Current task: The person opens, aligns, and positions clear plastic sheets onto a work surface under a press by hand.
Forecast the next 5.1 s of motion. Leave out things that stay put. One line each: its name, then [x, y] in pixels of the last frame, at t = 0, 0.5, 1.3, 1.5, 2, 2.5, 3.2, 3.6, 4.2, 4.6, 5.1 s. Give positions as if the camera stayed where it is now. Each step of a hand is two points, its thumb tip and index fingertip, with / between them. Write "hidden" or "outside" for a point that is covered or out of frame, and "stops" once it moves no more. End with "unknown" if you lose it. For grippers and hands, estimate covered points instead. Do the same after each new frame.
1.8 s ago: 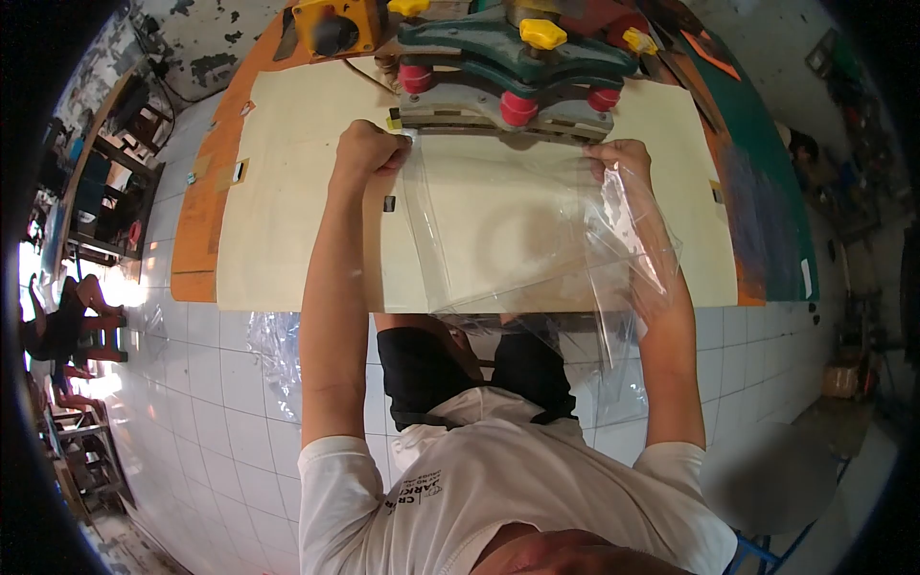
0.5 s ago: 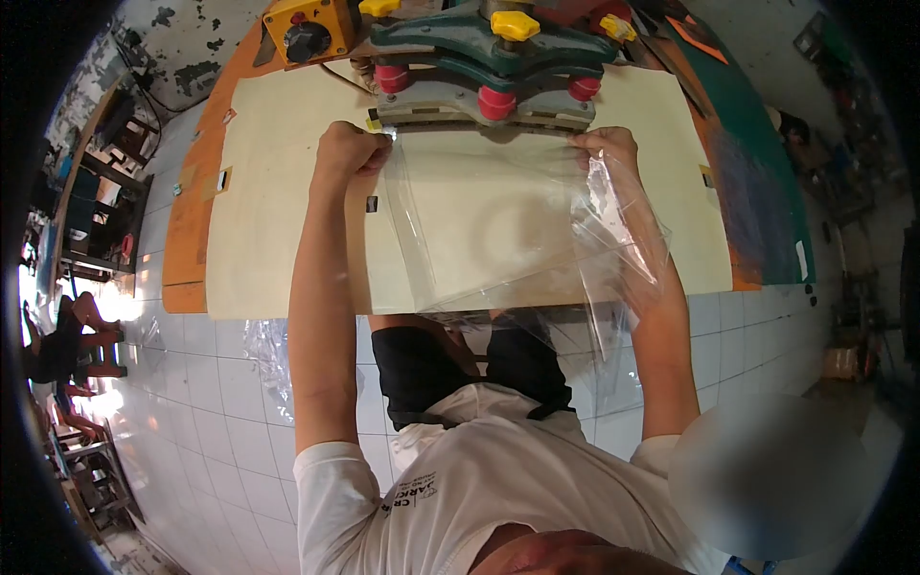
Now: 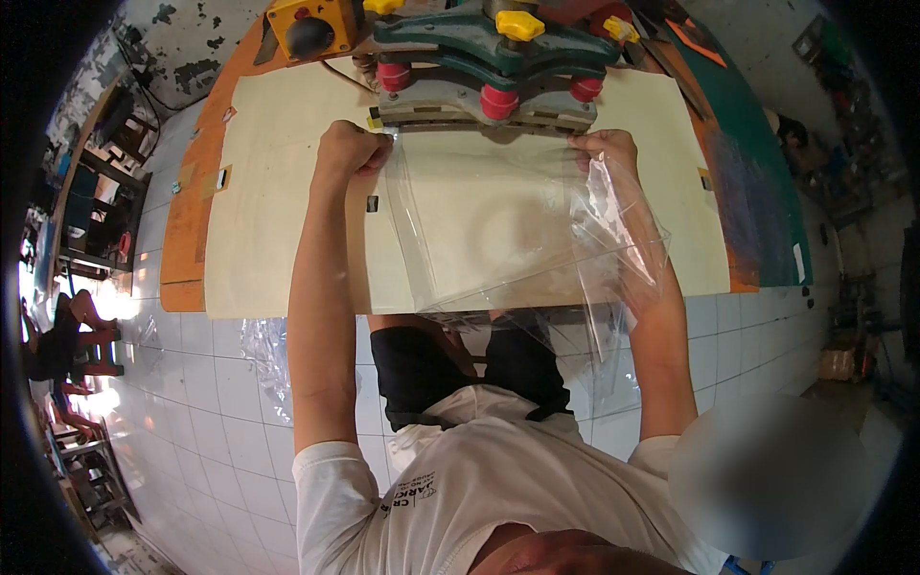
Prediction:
left hand: [386, 140]/[372, 157] [380, 140]/[359, 168] [274, 232]/[266, 232] [270, 230]/[265, 231] [267, 229]/[263, 227] [254, 233]/[259, 226] [250, 237]/[256, 229] stops
right hand: [572, 139]/[584, 146] [594, 143]/[596, 151] [686, 235]/[689, 237] [690, 235]/[692, 237] [692, 235]/[693, 236] [690, 235]/[692, 237] [691, 234]/[690, 234] [690, 234]/[690, 234] [688, 234]/[688, 232] [686, 235]/[686, 232] [621, 162]/[615, 174]

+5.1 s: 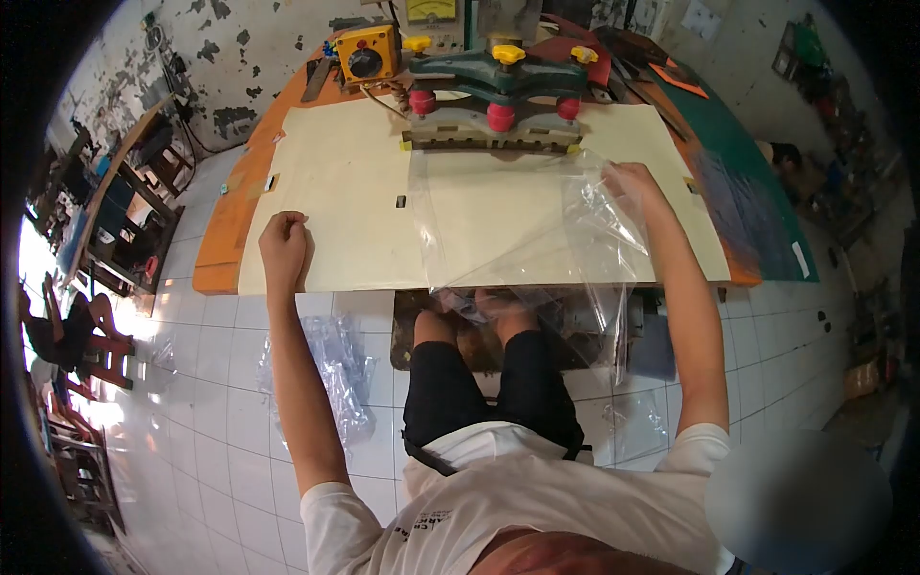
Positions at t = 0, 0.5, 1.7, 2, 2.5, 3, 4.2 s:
clear plastic sheet cover: [525, 233] [522, 235] [527, 273] [533, 280] [525, 320] [519, 331] [520, 355]
left hand: [294, 224]/[300, 218] [295, 231]/[301, 223] [302, 227]/[301, 218] [424, 226]/[415, 202] [393, 247]/[401, 255] [386, 256]/[390, 273] [463, 315]/[463, 315]
right hand: [604, 164]/[602, 177] [576, 152]/[573, 168] [627, 216]/[630, 214] [643, 249]/[646, 243] [659, 288]/[658, 285] [650, 290]/[648, 283] [528, 295]/[528, 300]

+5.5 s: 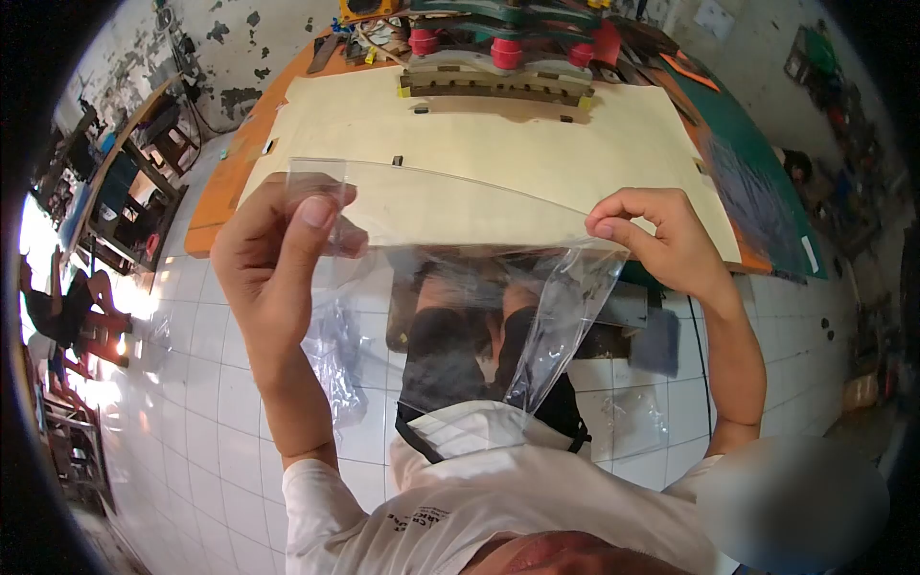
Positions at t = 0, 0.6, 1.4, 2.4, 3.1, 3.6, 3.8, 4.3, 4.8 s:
clear plastic sheet cover: [467, 295] [479, 271] [509, 249] [575, 223] [667, 215] [688, 218] [671, 223] [514, 283] [449, 237]
left hand: [320, 201]/[334, 196] [286, 178]/[306, 185] [335, 167]/[349, 176] [524, 147]/[520, 108] [614, 147]/[595, 143] [623, 162]/[614, 157] [585, 182]/[577, 177] [538, 205]/[538, 202] [352, 140]/[368, 149]
right hand: [605, 227]/[596, 223] [624, 200]/[611, 207] [632, 187]/[614, 186] [694, 137]/[681, 140] [777, 168]/[769, 153] [794, 182]/[785, 175] [769, 181]/[759, 172] [573, 255]/[556, 233] [542, 201]/[523, 188]

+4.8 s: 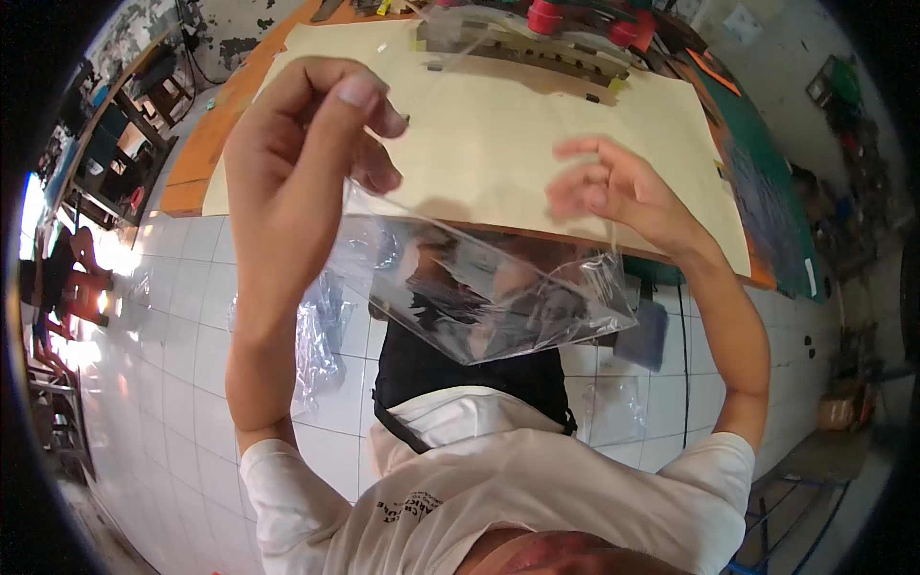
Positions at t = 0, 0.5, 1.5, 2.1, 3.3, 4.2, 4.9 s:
clear plastic sheet cover: [482, 230] [520, 225] [582, 232] [663, 322] [675, 420] [581, 317] [522, 275]
left hand: [363, 85]/[382, 100] [382, 29]/[382, 55] [406, 72]/[413, 94] [645, 230]/[631, 292] [564, 299]/[559, 296] [601, 185]/[601, 227] [361, 96]/[366, 97]
right hand: [584, 192]/[558, 172] [674, 192]/[656, 202] [694, 216]/[678, 225] [695, 280]/[671, 271] [829, 437]/[831, 424] [650, 256]/[659, 256] [639, 323]/[637, 304]

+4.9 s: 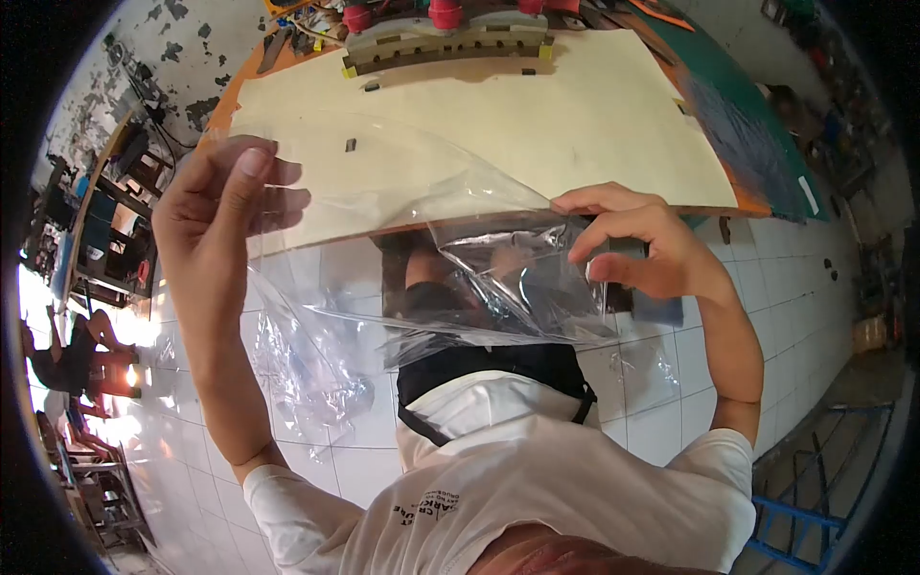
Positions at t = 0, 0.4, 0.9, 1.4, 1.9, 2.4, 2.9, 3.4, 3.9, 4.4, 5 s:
clear plastic sheet cover: [431, 259] [453, 250] [520, 304] [470, 304] [491, 327] [510, 311] [558, 320] [453, 228] [434, 223] [448, 222] [509, 288]
left hand: [257, 157]/[269, 152] [253, 157]/[265, 150] [473, 228]/[501, 203] [585, 366]/[596, 332] [609, 413]/[626, 377] [599, 414]/[622, 380] [522, 288]/[547, 263] [362, 179]/[352, 165] [324, 148]/[330, 146] [320, 154]/[317, 153] [552, 327]/[578, 303]
right hand: [587, 279]/[585, 260] [621, 277]/[606, 249] [611, 254]/[546, 249] [531, 307]/[525, 232] [507, 312]/[499, 262] [538, 302]/[533, 263] [537, 326]/[537, 331] [603, 241]/[531, 248] [575, 229]/[575, 210] [588, 224]/[590, 216] [546, 283]/[526, 270]

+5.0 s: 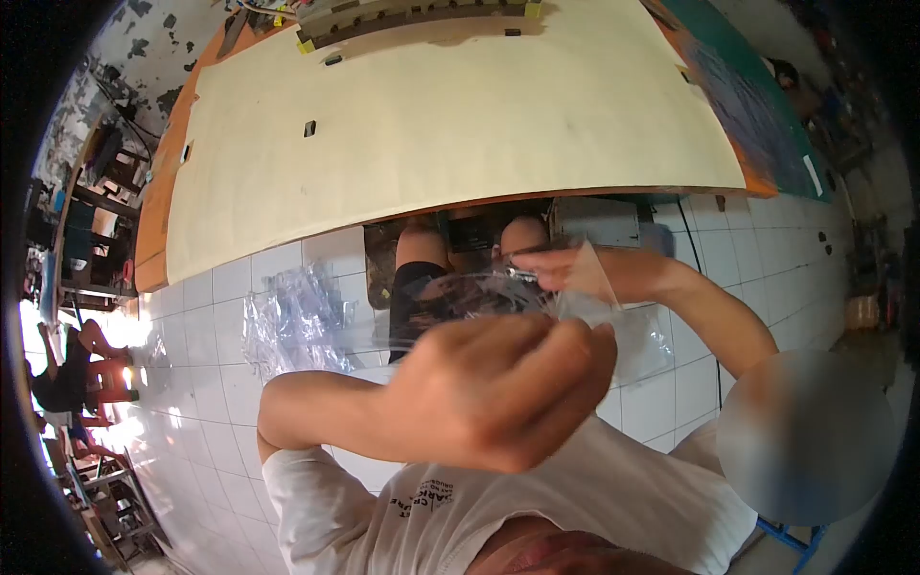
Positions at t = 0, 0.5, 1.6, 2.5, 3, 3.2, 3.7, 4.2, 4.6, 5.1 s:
clear plastic sheet cover: [496, 299] [501, 328] [510, 326] [698, 408] [585, 381] [511, 333] [470, 280] [468, 255] [447, 265] [442, 271]
left hand: [548, 364]/[580, 343] [575, 422]/[591, 406] [435, 232]/[433, 218] [618, 357]/[667, 274] [616, 276]/[611, 208] [518, 192]/[511, 212] [471, 156]/[476, 171] [437, 121]/[447, 134] [444, 106]/[457, 116] [427, 102]/[458, 121]
right hand: [539, 283]/[515, 264] [514, 288]/[511, 254] [635, 218]/[599, 169] [861, 285]/[842, 279] [675, 184]/[670, 179] [567, 131]/[553, 126] [506, 105]/[495, 101] [532, 121]/[520, 87] [523, 131]/[507, 99] [529, 136]/[506, 78]

